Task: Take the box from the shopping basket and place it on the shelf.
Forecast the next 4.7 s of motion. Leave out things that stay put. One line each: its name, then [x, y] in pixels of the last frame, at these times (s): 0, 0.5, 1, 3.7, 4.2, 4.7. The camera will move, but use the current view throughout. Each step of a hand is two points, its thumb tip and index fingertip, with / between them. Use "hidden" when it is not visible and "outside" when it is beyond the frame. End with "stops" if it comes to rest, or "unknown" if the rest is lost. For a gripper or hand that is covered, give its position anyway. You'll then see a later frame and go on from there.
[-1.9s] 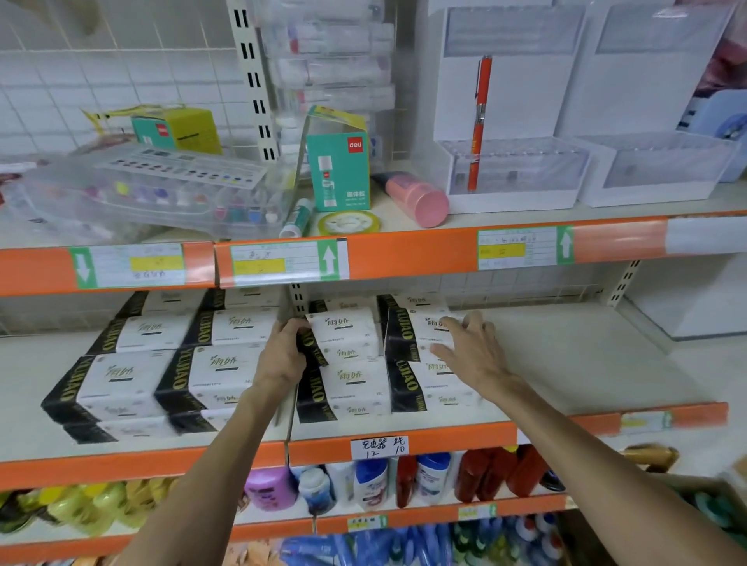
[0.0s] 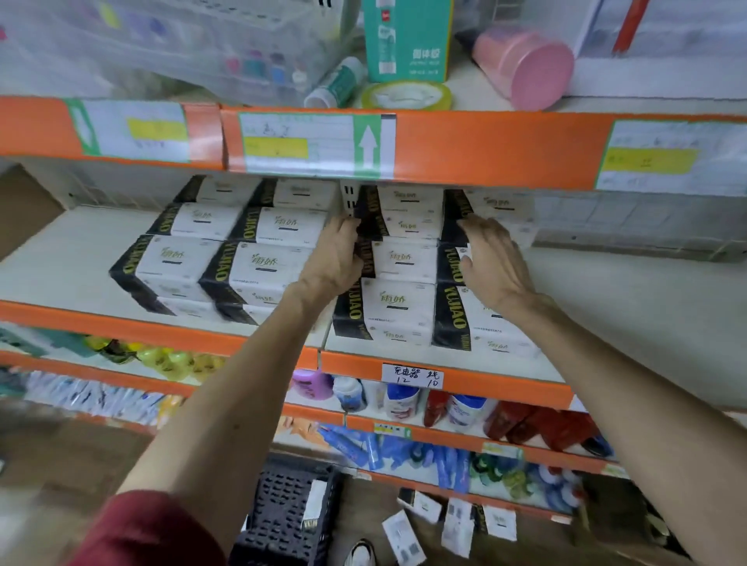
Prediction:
white and black tissue pack: hidden hidden outside hidden hidden [89, 483]
white and black tissue pack: [314, 504] [314, 504] [314, 504] [299, 498] [253, 480] [176, 456]
left hand: [350, 253]/[359, 220] [144, 344]/[151, 304] outside unknown

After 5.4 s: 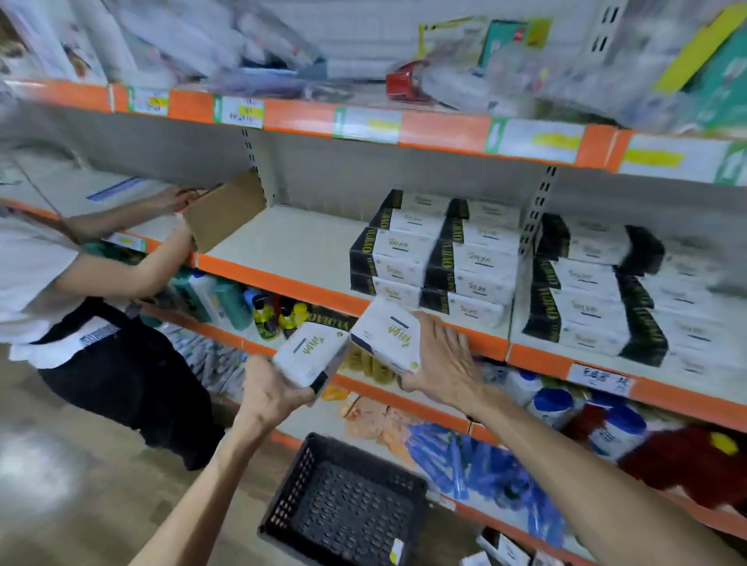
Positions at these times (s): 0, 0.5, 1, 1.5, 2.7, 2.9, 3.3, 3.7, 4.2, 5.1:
white and black tissue pack: [313, 350] [457, 377] [645, 323] [642, 288] [586, 268] [594, 267] [593, 266] [593, 262] [587, 253] [586, 259]
white and black tissue pack: [390, 335] [569, 359] outside outside [703, 305] [704, 303] [697, 292] [692, 284] [681, 271] [689, 279]
left hand: [312, 397]/[285, 393] [451, 430]/[420, 387] [630, 380]/[616, 338] [629, 316]/[617, 272] [622, 281]/[567, 259] [616, 290]/[576, 252] [578, 282]/[566, 250] [574, 274]/[561, 245] [564, 269]/[547, 250] [576, 302]/[555, 280]
right hand: [402, 380]/[416, 313] [583, 418]/[612, 339] outside [742, 340]/outside [726, 301]/outside [729, 299]/outside [712, 308]/outside [713, 297]/[744, 278] [702, 284]/[736, 269] outside

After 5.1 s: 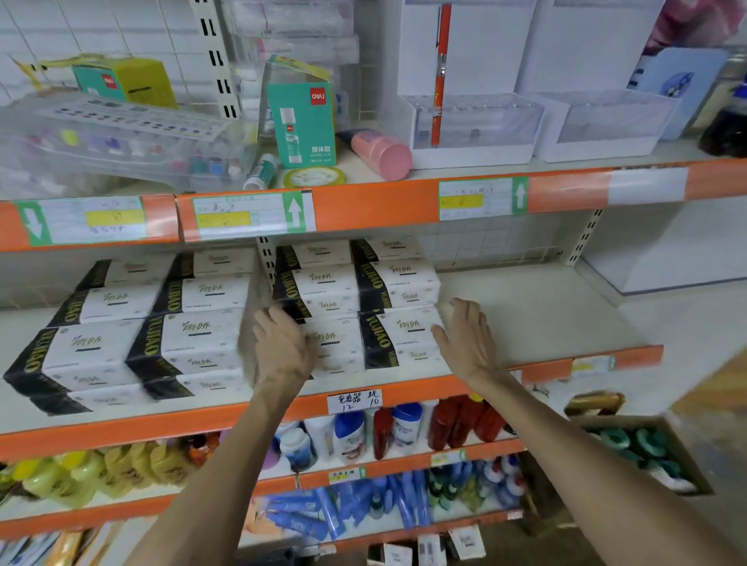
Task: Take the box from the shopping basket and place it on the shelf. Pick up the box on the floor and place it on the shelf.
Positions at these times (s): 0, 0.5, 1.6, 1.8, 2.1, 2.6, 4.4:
white and black tissue pack: hidden outside outside outside outside outside [400, 484]
white and black tissue pack: [430, 550] [430, 550] [430, 550] [430, 550] [430, 550] [432, 562] [478, 500]
left hand: [305, 339]/[280, 324] [387, 465]/[385, 443] outside outside outside outside [379, 504]/[379, 507]
right hand: [435, 326]/[452, 302] [508, 430]/[506, 409] outside outside outside outside [521, 516]/[526, 509]

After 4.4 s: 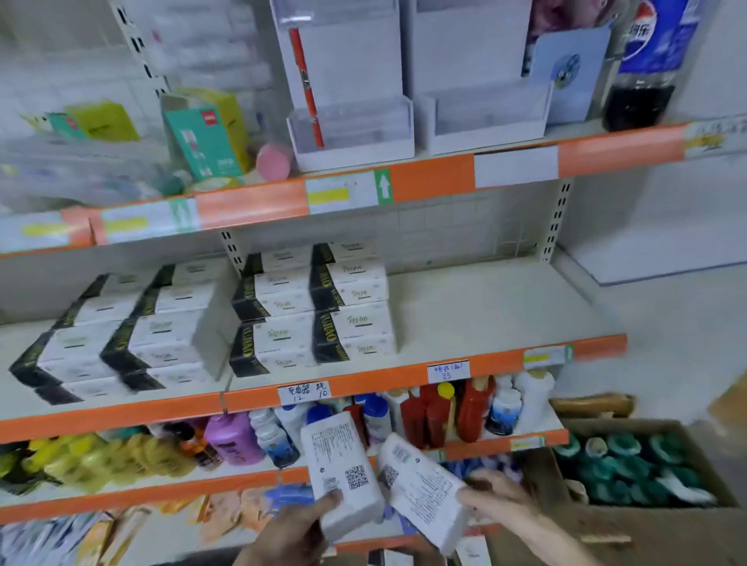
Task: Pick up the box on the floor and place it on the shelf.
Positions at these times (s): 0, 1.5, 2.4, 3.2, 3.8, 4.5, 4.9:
white and black tissue pack: [341, 470] [273, 323] [290, 323] [275, 335] [277, 339] [272, 317] [272, 317]
white and black tissue pack: [423, 490] [375, 313] [371, 305] [364, 316] [368, 311] [403, 313] [369, 319]
left hand: [313, 486]/[320, 491] [241, 352]/[243, 315] [282, 342]/[257, 312] [290, 326]/[257, 325] [262, 352]/[263, 357] [260, 335]/[243, 310] [262, 338]/[245, 313]
right hand: [441, 500]/[461, 498] [402, 294]/[402, 300] [380, 283]/[391, 266] [387, 334]/[389, 320] [373, 310]/[387, 326] [414, 294]/[422, 289] [364, 299]/[359, 284]

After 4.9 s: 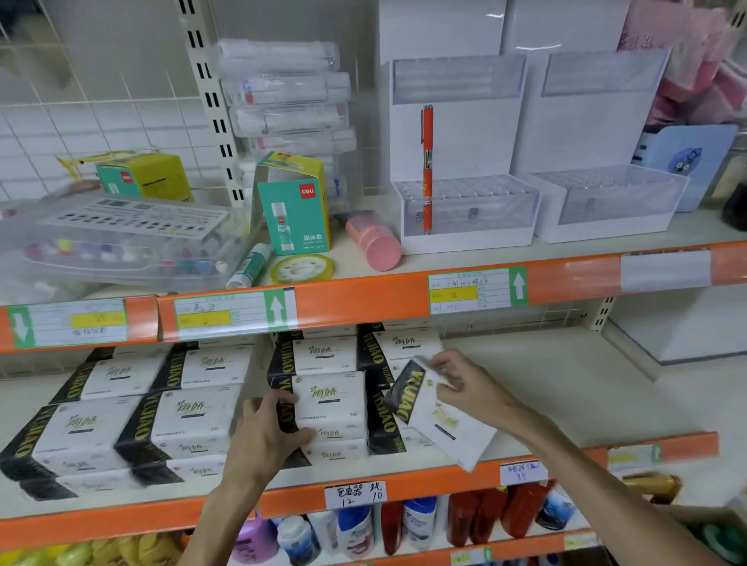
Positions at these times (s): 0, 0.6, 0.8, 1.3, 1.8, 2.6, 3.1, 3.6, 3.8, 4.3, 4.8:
white and black tissue pack: [441, 412] [430, 410] [418, 395] [408, 389] stops
left hand: [315, 430]/[293, 398] [302, 432]/[289, 406] [308, 424]/[287, 394] [304, 435]/[276, 391] [312, 443]/[272, 423] outside outside outside outside outside outside
right hand: [436, 387]/[429, 369] [436, 457]/[433, 386] [430, 414]/[434, 365] [423, 420]/[443, 370] [457, 425]/[488, 391] outside outside outside outside unknown

